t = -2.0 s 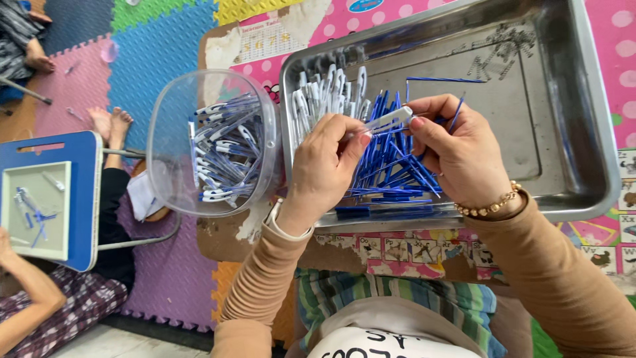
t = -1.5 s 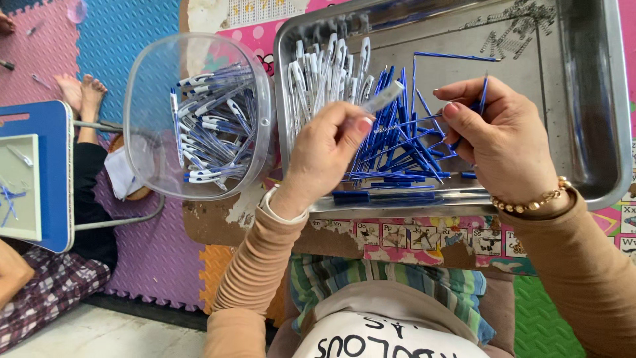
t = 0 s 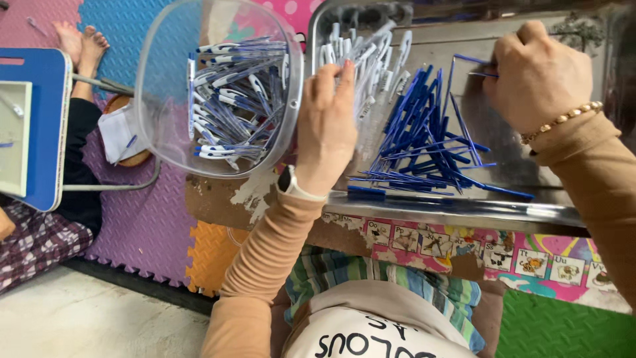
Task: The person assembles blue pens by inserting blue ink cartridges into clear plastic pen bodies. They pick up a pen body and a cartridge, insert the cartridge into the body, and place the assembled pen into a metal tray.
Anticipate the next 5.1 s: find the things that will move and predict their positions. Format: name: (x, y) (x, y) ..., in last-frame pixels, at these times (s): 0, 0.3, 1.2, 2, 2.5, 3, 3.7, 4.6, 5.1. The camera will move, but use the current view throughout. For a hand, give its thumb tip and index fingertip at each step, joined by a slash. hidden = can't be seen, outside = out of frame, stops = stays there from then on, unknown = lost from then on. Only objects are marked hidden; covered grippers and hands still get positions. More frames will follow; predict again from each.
clear pen body with white clip: hidden hidden (227, 120) (399, 83) (427, 107) (432, 112) (432, 96) (452, 127) (426, 119)
thin blue stick: (484, 74) (475, 89) (441, 142) (445, 122) (448, 109) (445, 121) (451, 111) (538, 99) (543, 107)
left hand: (345, 91)/(348, 57) (358, 135)/(379, 106) (214, 121)/(210, 108) (411, 121)/(420, 90) (423, 140)/(426, 98) (425, 139)/(432, 102) (427, 137)/(427, 102) (425, 143)/(448, 135) (425, 130)/(433, 106)
right hand: (484, 77)/(503, 64) (473, 109)/(497, 118) (414, 149)/(408, 142) (434, 136)/(417, 144) (448, 109)/(452, 103) (445, 114)/(446, 111) (452, 111)/(454, 101) (507, 91)/(485, 96) (547, 69)/(521, 73)

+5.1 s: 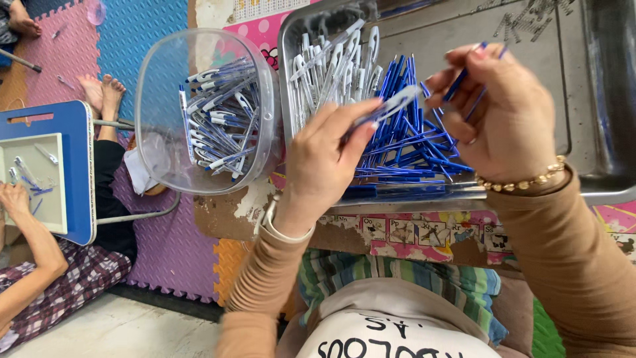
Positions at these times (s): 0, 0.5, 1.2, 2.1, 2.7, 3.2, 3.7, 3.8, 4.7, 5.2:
clear pen body with white clip: (376, 116) (388, 68) (375, 96) (306, 83) hidden hidden hidden hidden hidden hidden
clear pen body with white clip: hidden hidden hidden hidden hidden hidden (351, 124) (369, 120) (377, 131) (381, 131)
thin blue stick: (485, 87) (507, 73) (502, 63) outside hidden hidden hidden hidden hidden hidden
blue ink cartridge: hidden (447, 68) (418, 80) hidden hidden hidden hidden hidden hidden hidden
blue pen plunger: (461, 76) (478, 79) (488, 63) hidden hidden hidden hidden hidden hidden hidden
left hand: (376, 127)/(379, 104) (392, 59)/(397, 54) (381, 84)/(385, 85) (306, 110)/(300, 50) (229, 106)/(239, 89) (197, 117)/(193, 119) (336, 139)/(326, 133) (353, 145)/(344, 139) (384, 162)/(381, 133) (381, 156)/(374, 129)
right hand: (479, 51)/(458, 58) (470, 60)/(461, 56) (461, 59)/(462, 48) (532, 4)/outside (449, 96)/(450, 108) (407, 110)/(391, 96) (404, 121)/(400, 116) (411, 114)/(406, 107) (391, 135)/(385, 126) (395, 130)/(392, 127)

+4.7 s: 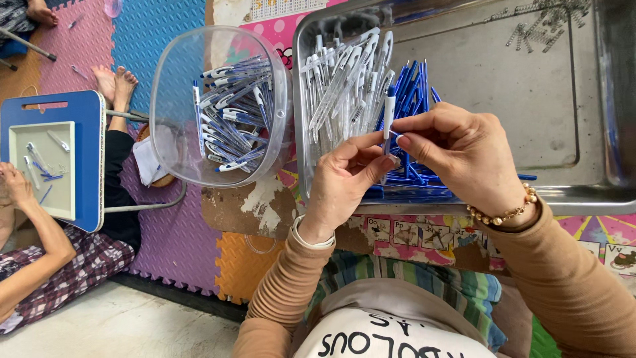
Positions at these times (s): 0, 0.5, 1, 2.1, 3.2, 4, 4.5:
clear pen body with white clip: (387, 134) (390, 134) (399, 138) (385, 120) (370, 109) (361, 96) (328, 74)
thin blue stick: hidden hidden (450, 105) (467, 111) (466, 105) (490, 104) hidden
blue pen plunger: hidden hidden (424, 100) (455, 94) (451, 96) hidden hidden
left hand: (392, 164)/(390, 136) (389, 159)/(384, 131) (389, 168)/(393, 141) (365, 121)/(389, 101) (359, 128)/(365, 124) (349, 101)/(350, 72) (331, 91)/(337, 69)
right hand: (400, 138)/(394, 130) (404, 133)/(402, 131) (425, 107)/(415, 101) (452, 90)/(419, 86) (428, 110)/(418, 93) (438, 107)/(423, 95) (582, 8)/(579, 15)

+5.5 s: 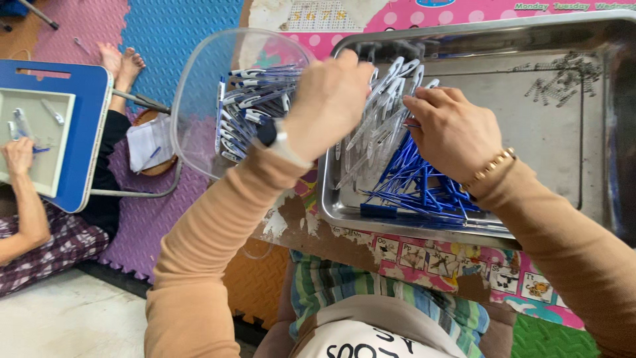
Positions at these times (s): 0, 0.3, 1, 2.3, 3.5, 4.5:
clear pen body with white clip: hidden hidden hidden (426, 138) (422, 126) (431, 159)
left hand: (362, 83)/(358, 79) (270, 93)/(272, 81) (295, 123)/(289, 131) (417, 144)/(429, 128) (412, 146)/(421, 131) (419, 162)/(432, 160)
right hand: (408, 122)/(403, 102) (392, 108)/(391, 100) (410, 158)/(405, 154) (446, 148)/(445, 137) (453, 134)/(446, 119) (490, 120)/(478, 134)

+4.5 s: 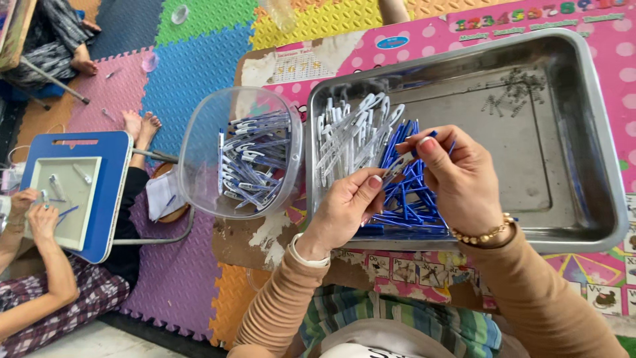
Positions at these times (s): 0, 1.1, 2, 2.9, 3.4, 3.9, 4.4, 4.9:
clear pen body with white clip: (388, 176) (387, 175) (398, 144) (378, 146) (384, 176) (489, 87) (338, 120) hidden
thin blue stick: (451, 148) (455, 148) (444, 169) (471, 137) (549, 124) (549, 100) (493, 130) (437, 160)
blue ink cartridge: hidden hidden hidden (415, 141) (474, 138) (510, 144) hidden hidden
blue pen plunger: (428, 138) (430, 139) (428, 162) (442, 151) (509, 146) hidden hidden hidden
left hand: (378, 180)/(393, 177) (367, 179)/(385, 175) (413, 151)/(400, 148) (384, 152)/(373, 151) (387, 179)/(383, 178) (484, 96)/(482, 103) (332, 135)/(340, 99) (294, 153)/(301, 136)
right hand: (425, 138)/(420, 150) (426, 137)/(414, 142) (436, 131)/(414, 137) (433, 132)/(433, 123) (519, 114)/(503, 102) (544, 103)/(531, 96) (408, 173)/(393, 161) (411, 163)/(411, 145)

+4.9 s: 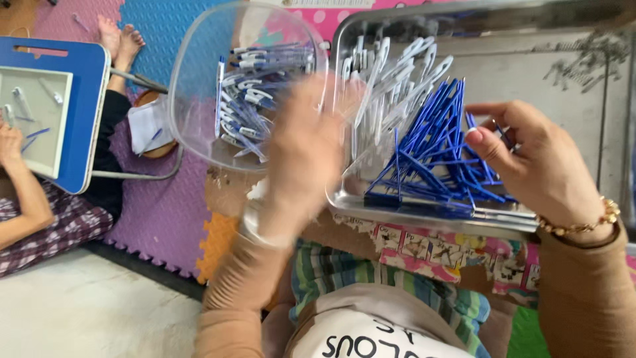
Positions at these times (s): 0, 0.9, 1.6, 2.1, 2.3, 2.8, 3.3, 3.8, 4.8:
clear pen body with white clip: hidden (415, 113) (461, 125) (462, 129) (459, 130) (463, 130) (462, 137) (453, 143) (457, 126)
left hand: (331, 102)/(342, 80) (388, 118)/(373, 111) (443, 153)/(453, 122) (437, 156)/(452, 129) (436, 157)/(450, 130) (439, 157)/(455, 127) (431, 157)/(450, 131) (450, 161)/(451, 131) (451, 135)/(462, 109)
right hand: (470, 134)/(467, 111) (473, 150)/(458, 121) (479, 138)/(475, 123) (473, 145)/(472, 130) (472, 146)/(469, 133) (471, 144)/(469, 134) (475, 147)/(472, 139) (466, 139)/(463, 134) (471, 136)/(469, 129)

